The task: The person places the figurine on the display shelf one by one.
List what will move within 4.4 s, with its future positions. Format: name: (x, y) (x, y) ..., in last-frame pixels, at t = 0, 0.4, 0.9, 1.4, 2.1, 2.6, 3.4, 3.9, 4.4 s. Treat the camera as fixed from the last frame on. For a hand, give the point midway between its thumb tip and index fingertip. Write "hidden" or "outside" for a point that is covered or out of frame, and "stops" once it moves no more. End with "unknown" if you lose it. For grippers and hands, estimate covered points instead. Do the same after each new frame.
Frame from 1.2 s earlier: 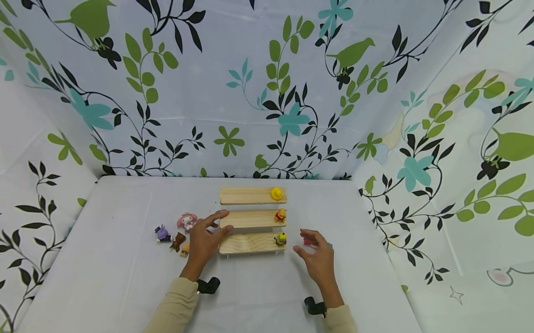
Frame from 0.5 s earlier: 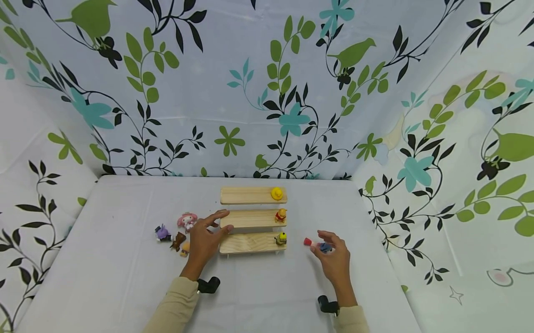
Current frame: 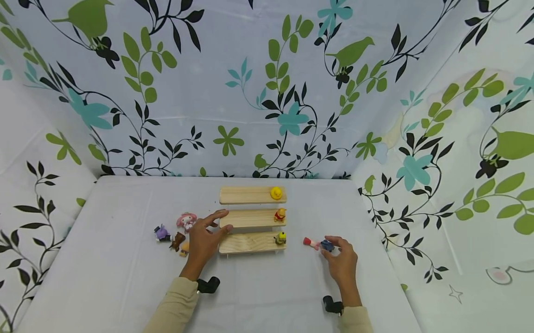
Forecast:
blue and white figurine: (327, 245) (330, 245) (329, 241) (331, 238) (332, 234) (332, 236) (332, 238) (333, 235) (332, 234)
right hand: (319, 243) (324, 245) (326, 240) (326, 236) (331, 232) (329, 234) (327, 237) (329, 236) (325, 232)

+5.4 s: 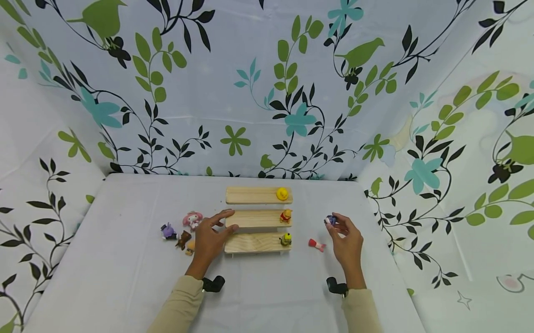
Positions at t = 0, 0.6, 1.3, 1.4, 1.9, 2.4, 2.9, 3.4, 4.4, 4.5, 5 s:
blue and white figurine: (333, 220) (327, 208) (318, 200) (317, 199) (312, 194) (303, 189) (289, 188) (278, 189) (267, 192) stops
right hand: (325, 218) (320, 206) (312, 198) (311, 197) (306, 192) (297, 188) (284, 186) (274, 187) (262, 191) stops

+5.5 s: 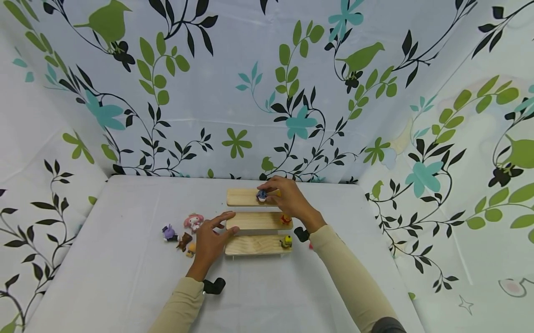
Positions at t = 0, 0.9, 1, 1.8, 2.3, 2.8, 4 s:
right hand: (258, 194) (258, 195) (258, 195) (268, 189) (285, 188) (299, 197) (308, 222)

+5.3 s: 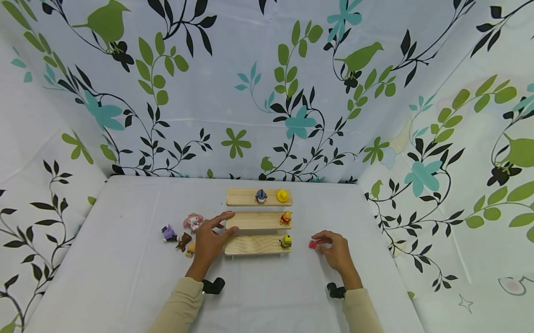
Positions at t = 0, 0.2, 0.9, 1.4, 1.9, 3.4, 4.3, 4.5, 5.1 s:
pink piglet figurine: (315, 245) (315, 244) (314, 244) (312, 244) (309, 244) (314, 226) (312, 216) (310, 213) (297, 211)
right hand: (310, 242) (310, 242) (310, 242) (310, 241) (306, 242) (308, 226) (306, 215) (304, 213) (291, 210)

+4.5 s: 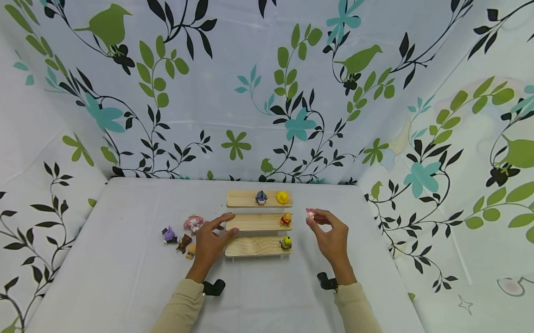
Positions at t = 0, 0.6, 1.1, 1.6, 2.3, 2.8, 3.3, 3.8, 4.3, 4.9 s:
pink piglet figurine: (310, 215) (297, 212) (283, 213) (272, 214) (264, 219) stops
right hand: (304, 215) (291, 211) (277, 211) (266, 213) (259, 217) (257, 219) (257, 219) (257, 217) (261, 214) (281, 212)

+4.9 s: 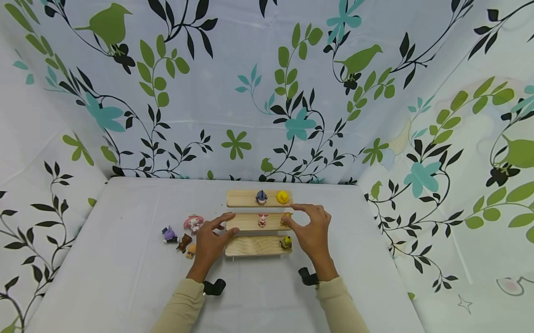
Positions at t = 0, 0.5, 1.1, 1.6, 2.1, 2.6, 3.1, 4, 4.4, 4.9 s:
left hand: (233, 221) (233, 221) (233, 221) (233, 221) (233, 221) (223, 220) (210, 221) (192, 215) (181, 214) (165, 219)

